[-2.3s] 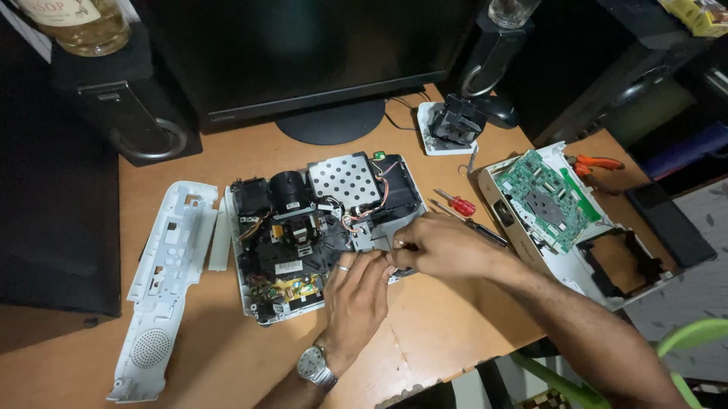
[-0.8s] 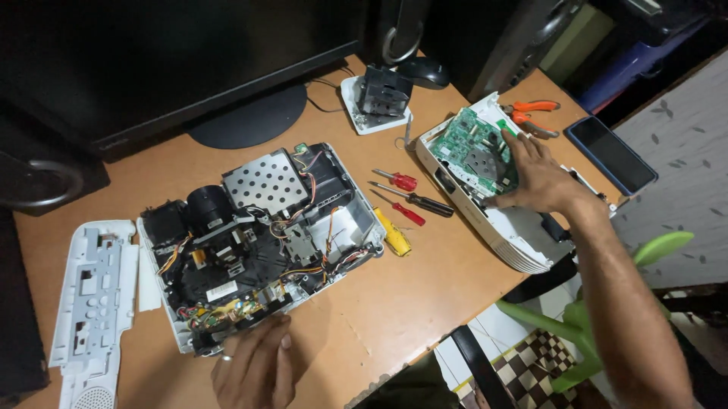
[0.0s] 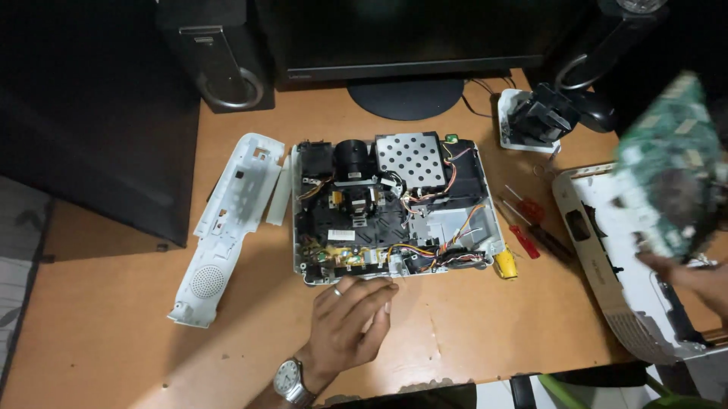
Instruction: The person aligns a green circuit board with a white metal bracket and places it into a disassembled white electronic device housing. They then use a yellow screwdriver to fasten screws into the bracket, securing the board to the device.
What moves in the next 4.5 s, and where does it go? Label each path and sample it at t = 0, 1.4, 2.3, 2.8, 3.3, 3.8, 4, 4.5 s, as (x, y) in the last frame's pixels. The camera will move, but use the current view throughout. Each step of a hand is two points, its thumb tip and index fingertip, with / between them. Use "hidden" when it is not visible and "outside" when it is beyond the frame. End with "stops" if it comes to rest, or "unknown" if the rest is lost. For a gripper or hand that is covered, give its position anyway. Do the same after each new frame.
green circuit board: hidden (459, 155) (434, 158) (389, 158) (268, 178) (267, 185) (279, 188) (343, 218)
left hand: (382, 303)/(392, 290) (288, 190)/(311, 178) (278, 189)/(293, 186) (272, 169)/(287, 159) (218, 186)/(226, 161) (219, 193)/(219, 178) (234, 194)/(237, 181) (300, 216)/(307, 202)

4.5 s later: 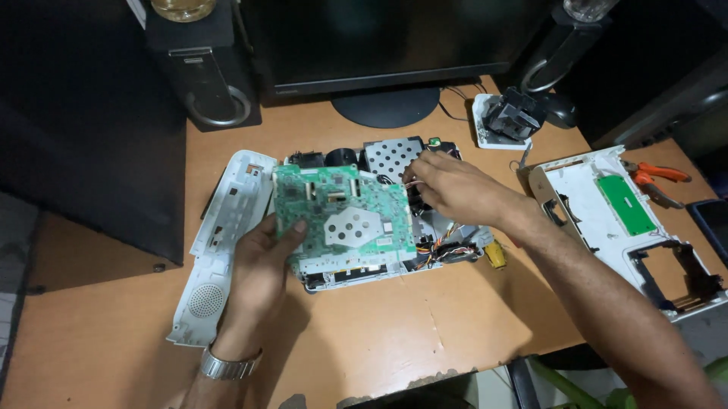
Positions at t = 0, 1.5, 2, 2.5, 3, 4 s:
green circuit board: (344, 218) (357, 235) (363, 230) stops
left hand: (303, 220)/(307, 207) (328, 244)/(324, 238) (338, 236)/(326, 237) (331, 238)/(313, 238) (340, 240)/(301, 203) (326, 237)/(296, 206)
right hand: (423, 189)/(412, 181) (421, 188)/(408, 177) (413, 188)/(402, 179) (412, 195)/(403, 180) (417, 202)/(405, 184) (415, 203)/(406, 189)

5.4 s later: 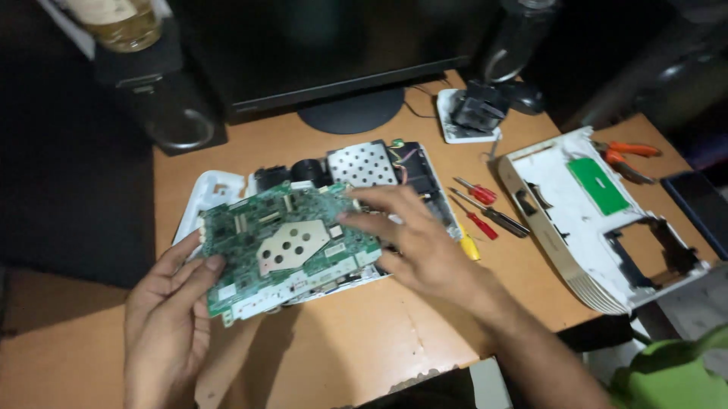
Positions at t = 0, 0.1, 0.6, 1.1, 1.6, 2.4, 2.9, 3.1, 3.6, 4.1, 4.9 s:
green circuit board: (287, 248) (293, 248) (313, 237) (323, 213) (378, 225) (370, 174) (365, 170) (357, 162) (308, 134) (303, 122) (311, 126)
white metal bracket with port cutouts: (198, 233) (198, 233) (198, 233) (198, 233) (198, 233) (197, 219) (198, 199) (170, 167) (305, 214) (307, 201) (319, 208)
left hand: (218, 264)/(204, 231) (222, 261)/(204, 222) (266, 265)/(239, 209) (280, 244)/(293, 217) (346, 244)/(355, 235) (203, 241)/(191, 226) (196, 232)/(192, 211) (171, 220)/(179, 210) (323, 226)/(319, 239) (314, 232)/(327, 215) (229, 155)/(256, 143)
right hand: (381, 239)/(348, 215) (397, 241)/(346, 223) (410, 238)/(377, 209) (417, 207)/(420, 184) (446, 201)/(442, 189) (430, 180)/(437, 173) (428, 172)/(432, 156) (419, 163)/(422, 144) (395, 131)/(370, 138) (358, 191)/(355, 144) (377, 190)/(381, 139)

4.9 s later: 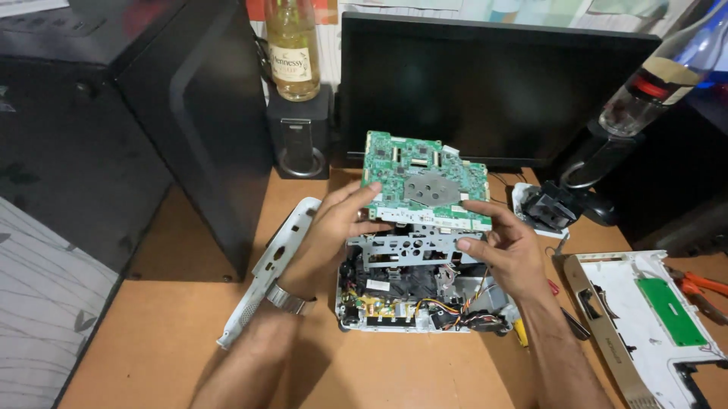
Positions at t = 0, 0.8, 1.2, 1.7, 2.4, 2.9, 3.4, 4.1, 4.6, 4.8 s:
green circuit board: (425, 182) (386, 129) (377, 130) (366, 129) (388, 139) (391, 141) (394, 142) (397, 142) (402, 137) (403, 135)
white metal bracket with port cutouts: (414, 247) (421, 185) (404, 187) (399, 183) (407, 179) (410, 176) (411, 174) (414, 174) (418, 177) (418, 179)
left hand: (370, 186)/(382, 184) (341, 156)/(342, 158) (332, 157)/(325, 159) (329, 160)/(322, 160) (340, 161)/(334, 162) (344, 156)/(343, 161) (346, 154)/(345, 159) (358, 154)/(356, 160) stops
right hand: (461, 247)/(473, 207) (479, 177)/(500, 154) (455, 174)/(479, 147) (457, 157)/(455, 153) (451, 174)/(460, 142) (456, 171)/(466, 139) (454, 172)/(467, 138) (459, 171)/(467, 140) (467, 174)/(473, 138) (463, 176)/(471, 138)

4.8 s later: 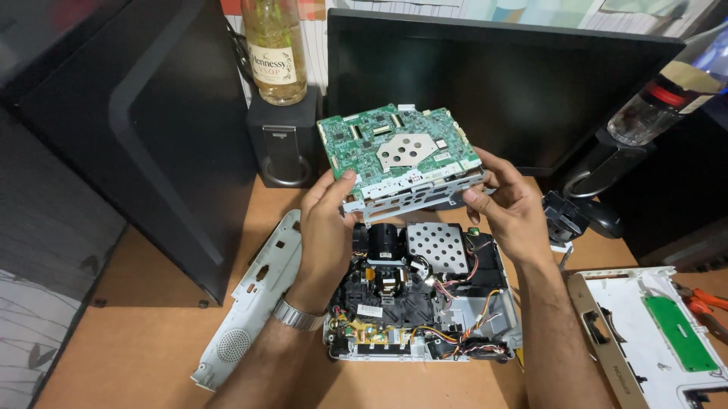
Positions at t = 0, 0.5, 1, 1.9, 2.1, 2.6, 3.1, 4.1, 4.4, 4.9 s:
green circuit board: (398, 149) (395, 141) (399, 144) (399, 143) (399, 143) (408, 147) (413, 147) (415, 154) (418, 155) (424, 154)
white metal bracket with port cutouts: (415, 198) (419, 198) (422, 199) (425, 196) (426, 196) (427, 203) (428, 202) (434, 202) stops
left hand: (347, 174)/(344, 168) (347, 173)/(347, 157) (347, 177)/(350, 160) (351, 179)/(354, 161) (349, 181)/(351, 160) (358, 181)/(364, 161) (364, 178)/(374, 160) (374, 187)/(378, 168) (375, 187)/(374, 168) (377, 188)/(363, 170)
right hand: (465, 194)/(474, 151) (471, 191)/(476, 151) (469, 189)/(476, 150) (474, 188)/(488, 146) (474, 189)/(490, 145) (473, 192)/(489, 147) (477, 191)/(493, 148) (475, 196)/(488, 170) (470, 197)/(489, 171) (478, 197)/(502, 177)

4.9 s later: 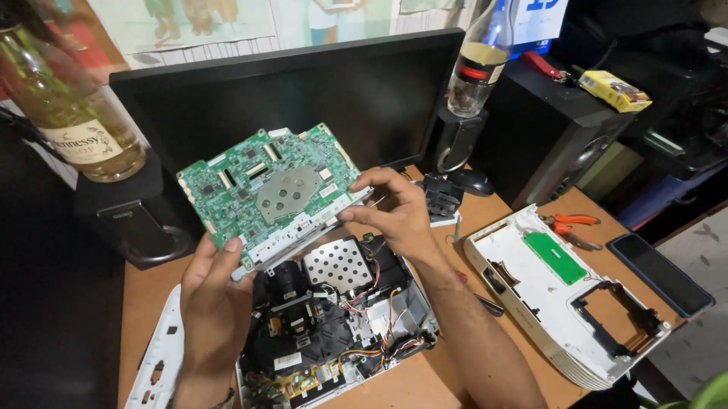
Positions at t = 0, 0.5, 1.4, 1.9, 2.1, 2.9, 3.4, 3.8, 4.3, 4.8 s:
green circuit board: (274, 191) (283, 172) (272, 186) (270, 187) (270, 192) (277, 198) (273, 201) (266, 208) (277, 210) (284, 211)
white metal bracket with port cutouts: (305, 236) (306, 220) (295, 225) (296, 227) (294, 227) (297, 230) (293, 234) (284, 240) (296, 235) (302, 236)
left hand: (233, 243)/(224, 224) (276, 255)/(206, 199) (269, 250)/(251, 224) (263, 249)/(246, 229) (259, 243)/(240, 228) (260, 245)/(245, 235) (274, 249)/(251, 230) (268, 252)/(243, 234) (268, 249)/(255, 240) (273, 248)/(266, 237)
right hand: (342, 214)/(355, 189) (350, 197)/(370, 177) (340, 197)/(353, 178) (338, 200)/(351, 180) (337, 201)/(350, 181) (333, 200)/(347, 182) (332, 204)/(347, 186) (328, 209)/(335, 190) (447, 203)/(454, 215) (430, 228)/(422, 224)

